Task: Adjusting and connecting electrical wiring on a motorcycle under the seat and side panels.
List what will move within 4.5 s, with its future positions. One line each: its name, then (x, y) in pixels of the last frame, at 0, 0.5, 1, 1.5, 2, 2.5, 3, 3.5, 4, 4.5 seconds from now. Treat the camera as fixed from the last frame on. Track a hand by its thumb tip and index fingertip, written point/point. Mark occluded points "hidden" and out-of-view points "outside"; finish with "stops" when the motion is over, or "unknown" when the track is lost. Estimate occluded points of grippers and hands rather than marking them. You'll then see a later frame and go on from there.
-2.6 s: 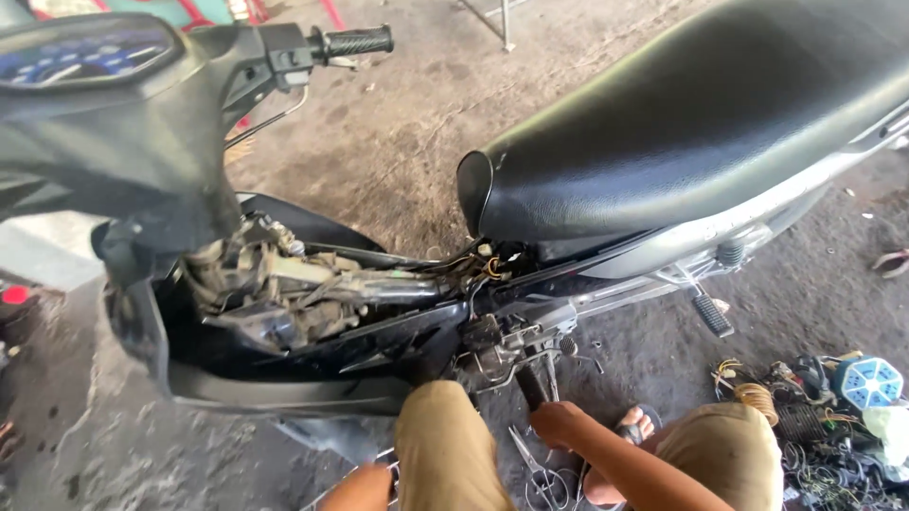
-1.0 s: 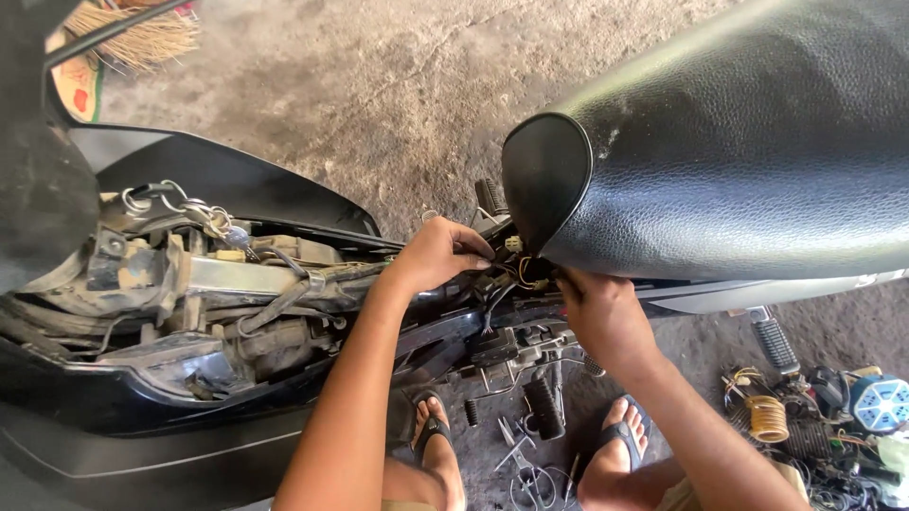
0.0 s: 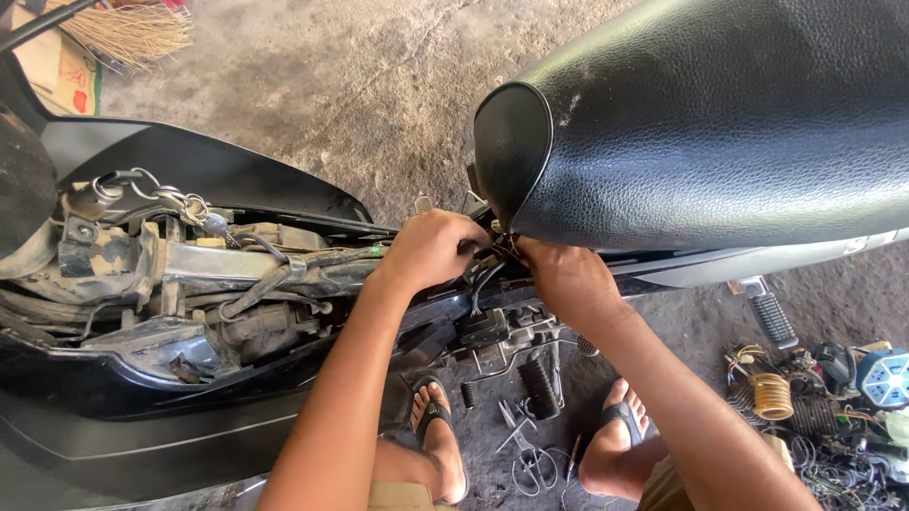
wiring bundle with white connector: (504, 246) (507, 248) (512, 247) (504, 246) (505, 240) (502, 222) (505, 217) stops
left hand: (468, 251)/(486, 244) (487, 254)/(475, 242) (483, 251)/(474, 243) (486, 262)/(481, 253) (502, 213)/(496, 203) (498, 201)/(494, 199) (498, 200)/(492, 198) (489, 194)/(483, 194) (496, 190)/(486, 189) (488, 192)/(490, 196)
right hand: (535, 265)/(524, 246) (531, 272)/(525, 253) (533, 286)/(530, 261) (523, 266)/(514, 239) (515, 286)/(511, 269) (504, 245)/(513, 238) (513, 229)/(522, 226) (507, 229)/(518, 223) (500, 232)/(516, 224) (504, 237)/(521, 226)

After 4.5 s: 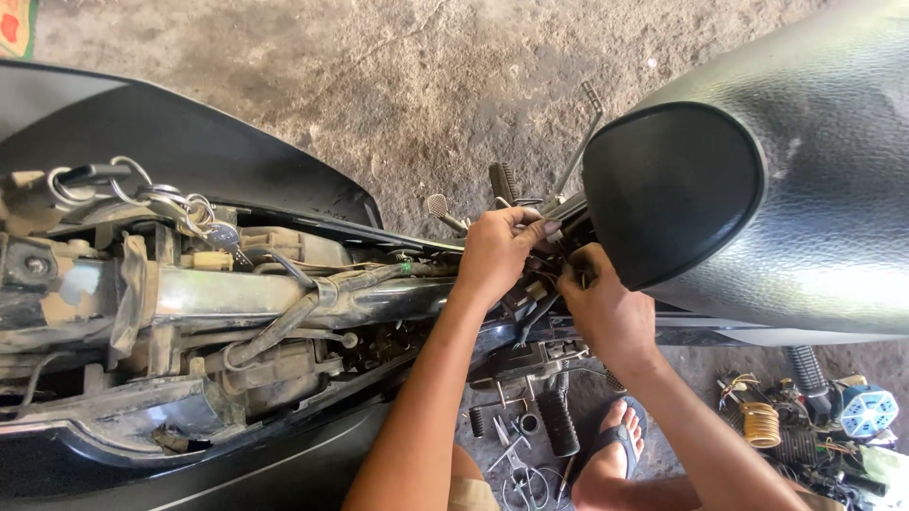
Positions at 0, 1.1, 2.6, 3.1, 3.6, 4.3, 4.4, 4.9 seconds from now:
wiring bundle with white connector: (554, 246) (554, 248) (571, 277) (549, 271) (551, 262) (549, 248) stops
left hand: (555, 224)/(550, 225) (549, 245)/(531, 212) (566, 277)/(558, 261) (523, 251)/(515, 246) (543, 253)/(537, 236) (543, 223)/(534, 215) (542, 220)/(534, 213) (536, 215)/(530, 215)
right hand: (561, 275)/(577, 263) (557, 278)/(574, 278) (577, 297)/(587, 261) (578, 295)/(591, 257) (572, 281)/(578, 263) (567, 286)/(573, 273) (566, 279)/(576, 279) (571, 279)/(579, 266)

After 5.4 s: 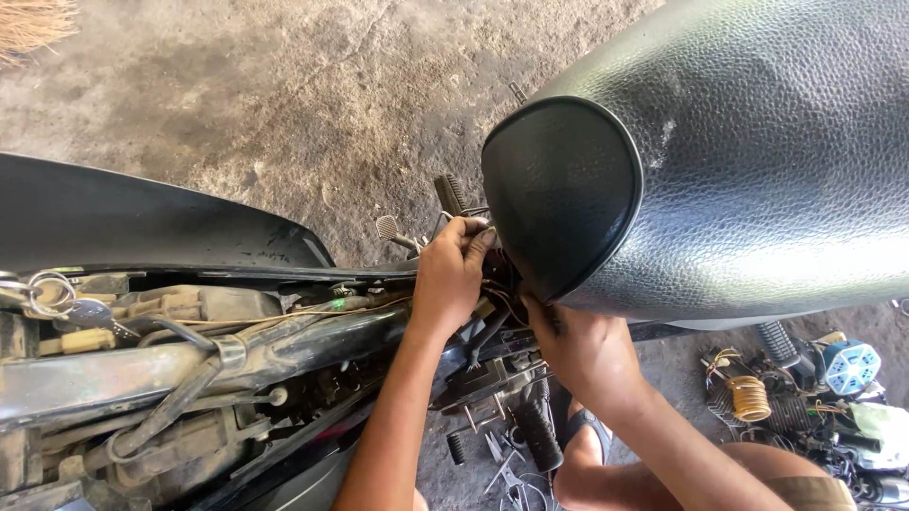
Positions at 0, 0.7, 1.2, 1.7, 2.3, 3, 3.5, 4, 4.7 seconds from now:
wiring bundle with white connector: (500, 270) (508, 266) (509, 272) (512, 272) (513, 267) (501, 271) (513, 315) (493, 306) (501, 313)
left hand: (490, 229)/(486, 229) (505, 269)/(466, 191) (500, 244)/(467, 194) (501, 256)/(468, 194) (504, 250)/(471, 201) (485, 276)/(497, 252) (506, 308)/(503, 297) (482, 289)/(461, 305) (490, 310)/(497, 290)
right hand: (528, 307)/(531, 296) (524, 278)/(527, 263) (525, 278)/(533, 267) (527, 277)/(530, 261) (523, 278)/(534, 259) (522, 286)/(536, 286) (523, 311)/(528, 285) (518, 313)/(518, 297) (516, 312)/(515, 296)

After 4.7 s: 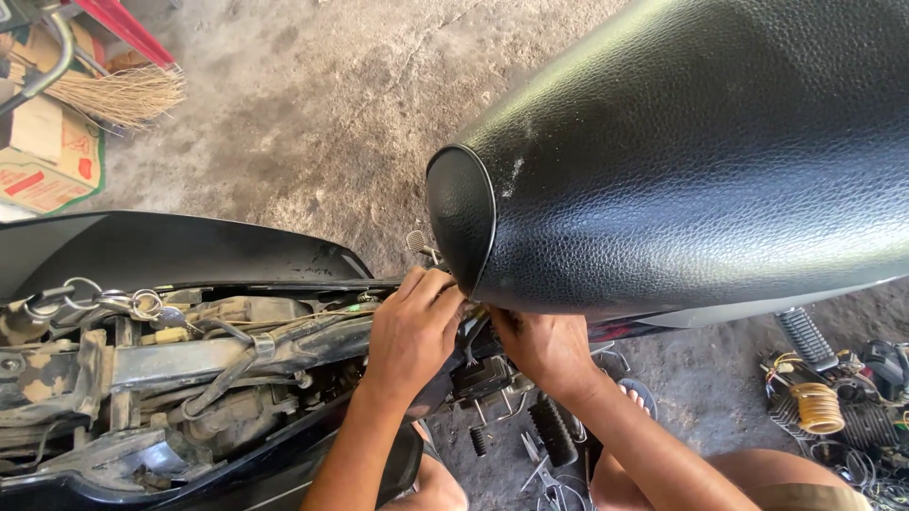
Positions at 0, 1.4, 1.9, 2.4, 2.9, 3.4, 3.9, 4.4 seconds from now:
wiring bundle with white connector: (474, 311) (473, 313) (476, 310) (477, 309) (474, 307) (489, 283) (490, 270) (491, 264)
left hand: (459, 308)/(461, 292) (461, 292)/(457, 300) (460, 309)/(462, 292) (461, 293)/(447, 297) (457, 273)/(452, 271) (480, 276)/(480, 264) (484, 269)/(481, 258) (484, 261)/(479, 257)
right hand: (494, 309)/(493, 296) (493, 312)/(496, 292) (502, 310)/(500, 294) (497, 310)/(497, 295) (502, 309)/(501, 290) (506, 297)/(513, 288) (506, 285)/(521, 290) (498, 279)/(504, 271)

